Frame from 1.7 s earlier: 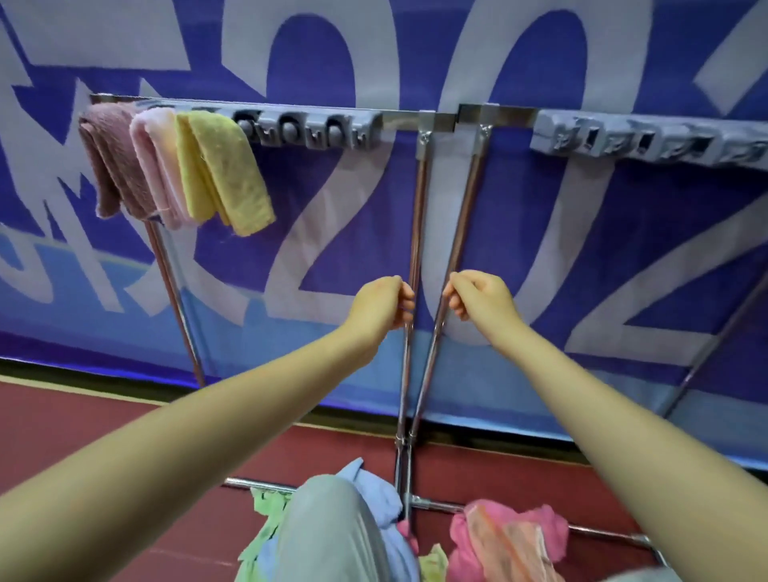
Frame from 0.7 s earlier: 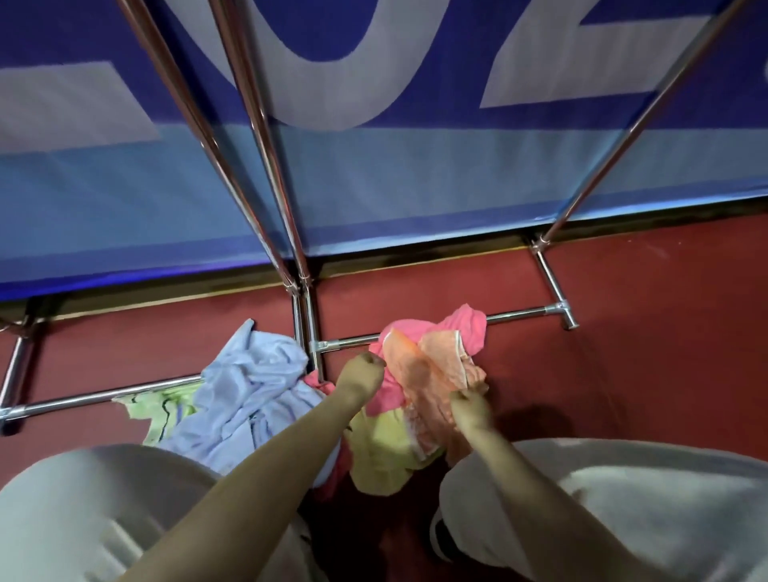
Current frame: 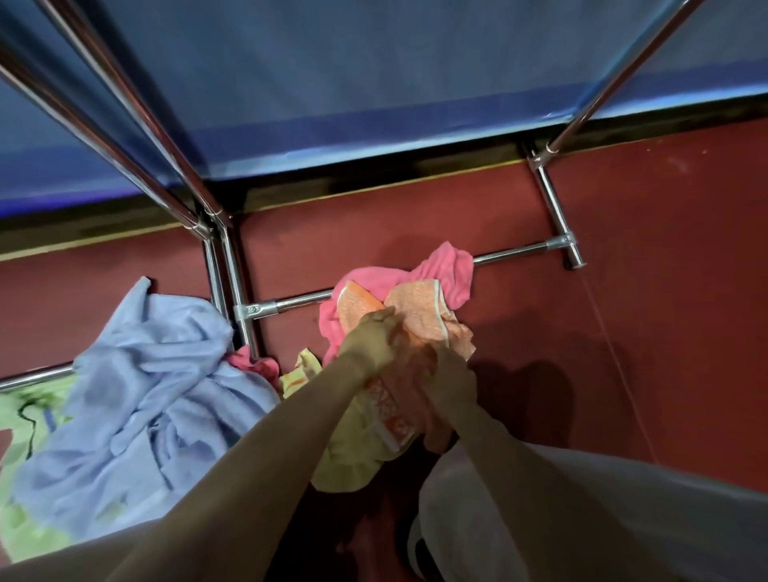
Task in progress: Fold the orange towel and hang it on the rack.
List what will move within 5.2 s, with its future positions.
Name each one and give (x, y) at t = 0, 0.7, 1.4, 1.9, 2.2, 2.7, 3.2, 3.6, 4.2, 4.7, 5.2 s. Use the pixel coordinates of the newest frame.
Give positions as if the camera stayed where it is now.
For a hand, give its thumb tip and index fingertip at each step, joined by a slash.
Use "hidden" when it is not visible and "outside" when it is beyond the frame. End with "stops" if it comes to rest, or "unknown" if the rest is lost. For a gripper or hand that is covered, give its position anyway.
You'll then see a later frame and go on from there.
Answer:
orange towel with white trim: (408, 354) (402, 415) outside outside outside hidden outside outside outside outside outside
left hand: (401, 335)/(400, 314) (359, 327)/(368, 322) outside unknown
right hand: (421, 366)/(431, 347) (400, 337)/(403, 329) unknown

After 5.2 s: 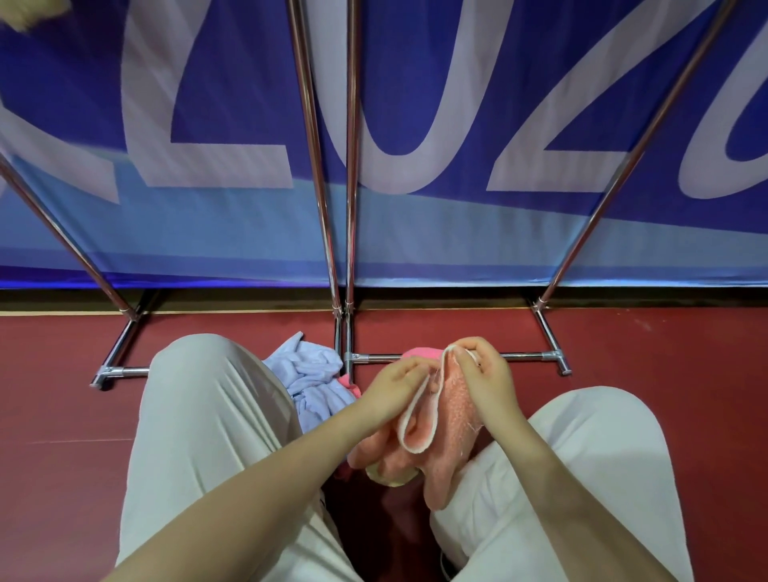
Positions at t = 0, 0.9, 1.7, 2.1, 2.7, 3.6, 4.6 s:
orange towel with white trim: (432, 426) (395, 390) (394, 399) (429, 423) (403, 381) (384, 414) (432, 410)
left hand: (422, 368)/(440, 370) (343, 300)/(352, 302) (350, 334)/(360, 333) (433, 358)/(444, 356) (375, 317)/(379, 330) (332, 327)/(331, 329) (426, 341)/(433, 333)
right hand: (456, 351)/(449, 353) (427, 370)/(430, 377) (447, 356)/(440, 355) (447, 352)/(441, 354) (433, 360)/(454, 385) (414, 368)/(405, 370) (441, 346)/(447, 353)

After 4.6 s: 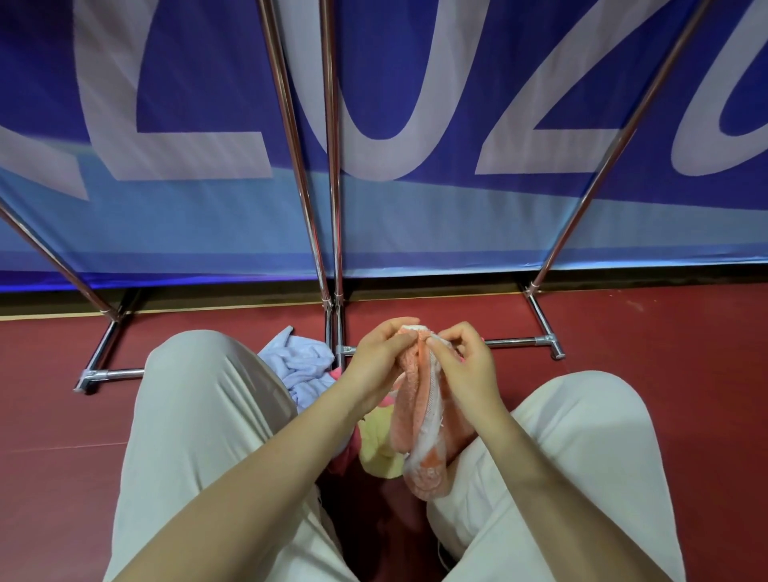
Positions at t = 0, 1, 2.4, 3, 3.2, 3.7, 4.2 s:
orange towel with white trim: (422, 408) (404, 402) (371, 377) (329, 379) (333, 377) (355, 378) (368, 365)
left hand: (414, 336)/(422, 327) (393, 324)/(410, 318) (313, 295)/(330, 296) (253, 289)/(270, 293) (275, 299)/(283, 300) (266, 292)/(281, 303) (241, 303)/(254, 300)
right hand: (430, 341)/(437, 348) (421, 342)/(418, 340) (408, 377)/(410, 383) (409, 387)/(416, 374) (433, 380)/(434, 378) (458, 355)/(457, 350) (461, 329)/(462, 328)

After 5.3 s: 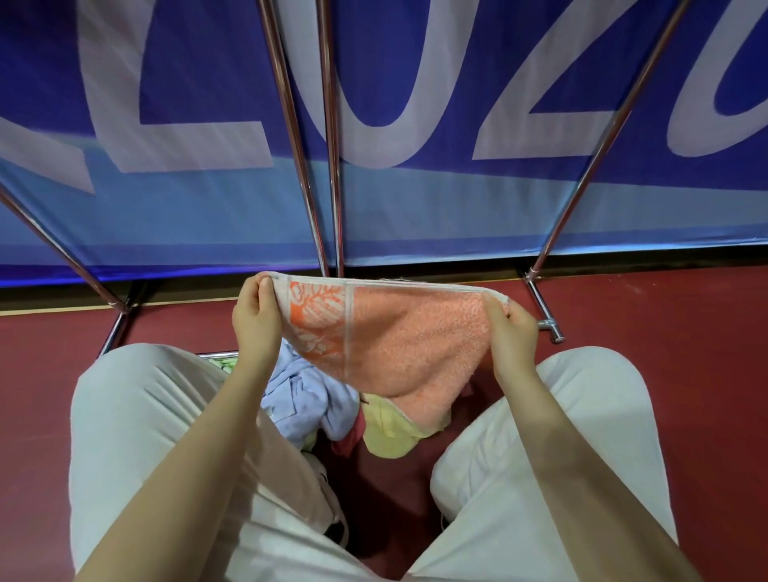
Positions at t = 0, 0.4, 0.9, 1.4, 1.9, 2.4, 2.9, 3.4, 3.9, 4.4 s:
orange towel with white trim: (384, 342) (386, 354) (400, 356) (402, 364) (395, 356) (401, 371) (374, 343) (394, 344) (385, 359) (404, 349)
left hand: (264, 282)/(279, 281) (292, 294)/(307, 303) (361, 295)/(380, 284) (378, 290)/(392, 280) (381, 289)/(395, 280) (402, 292)/(416, 287) (355, 276)/(369, 270) (367, 283)/(382, 278) (361, 280)/(377, 277) (372, 300)/(378, 287)
right hand: (486, 296)/(480, 317) (479, 310)/(479, 315) (413, 300)/(410, 311) (406, 290)/(392, 284) (402, 297)/(398, 294) (411, 290)/(412, 293) (402, 331)/(410, 327) (426, 323)/(437, 303) (424, 325)/(433, 324) (442, 312)/(441, 308)

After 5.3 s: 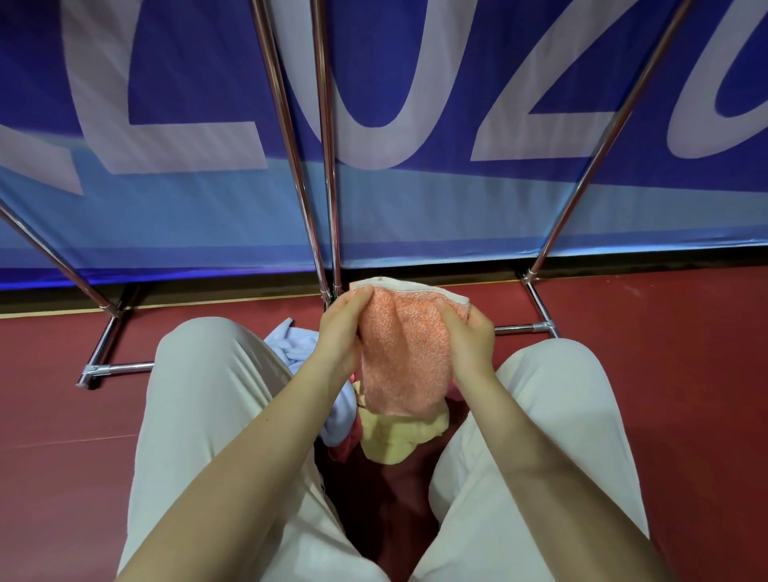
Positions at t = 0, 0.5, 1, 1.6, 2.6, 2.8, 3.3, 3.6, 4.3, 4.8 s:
orange towel with white trim: (404, 348) (407, 366) (411, 357) (423, 376) (416, 365) (412, 366) (400, 354) (381, 329) (343, 323) (231, 182)
left hand: (371, 290)/(378, 291) (379, 301)/(385, 302) (389, 293)/(398, 293) (406, 306)/(407, 319) (395, 301)/(411, 293) (398, 294)/(417, 301) (375, 278)/(388, 285) (354, 265)/(368, 259) (298, 256)/(317, 255) (98, 103)/(113, 96)
right hand: (436, 298)/(432, 306) (441, 310)/(444, 314) (415, 300)/(426, 298) (452, 301)/(454, 298) (415, 308)/(418, 292) (412, 302)/(434, 285) (416, 297)/(410, 299) (364, 363)/(372, 349) (350, 365)/(355, 351) (275, 174)/(285, 192)

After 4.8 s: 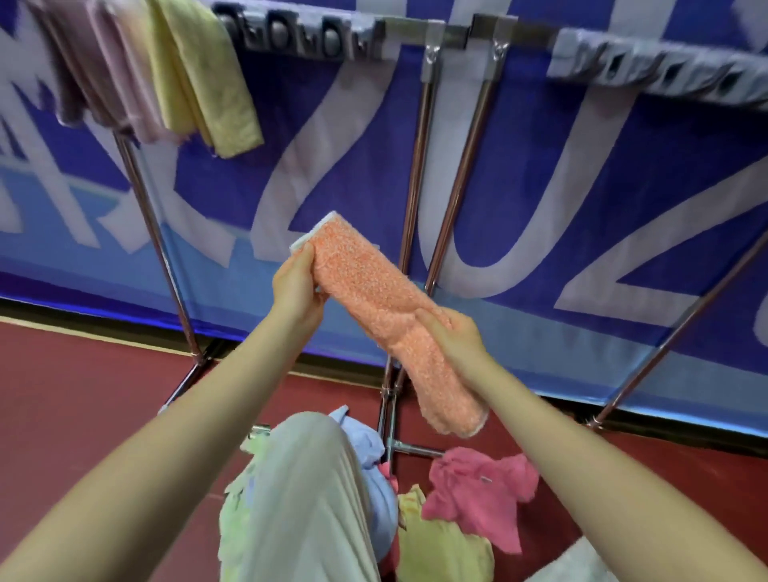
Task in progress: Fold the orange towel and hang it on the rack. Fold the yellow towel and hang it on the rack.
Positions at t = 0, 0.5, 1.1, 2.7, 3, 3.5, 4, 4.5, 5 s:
orange towel with white trim: (386, 314) (364, 150) (274, 27) (254, 74) (252, 55) (264, 62) hidden hidden hidden
left hand: (316, 246)/(326, 242) (252, 161)/(258, 161) (241, 9)/(239, 15) unknown
right hand: (418, 313)/(418, 324) (346, 98)/(355, 119) outside outside/(250, 30) outside/(279, 5) (489, 205)/(478, 219) (512, 451)/(504, 454) (446, 529)/(442, 535) (412, 537)/(413, 543)

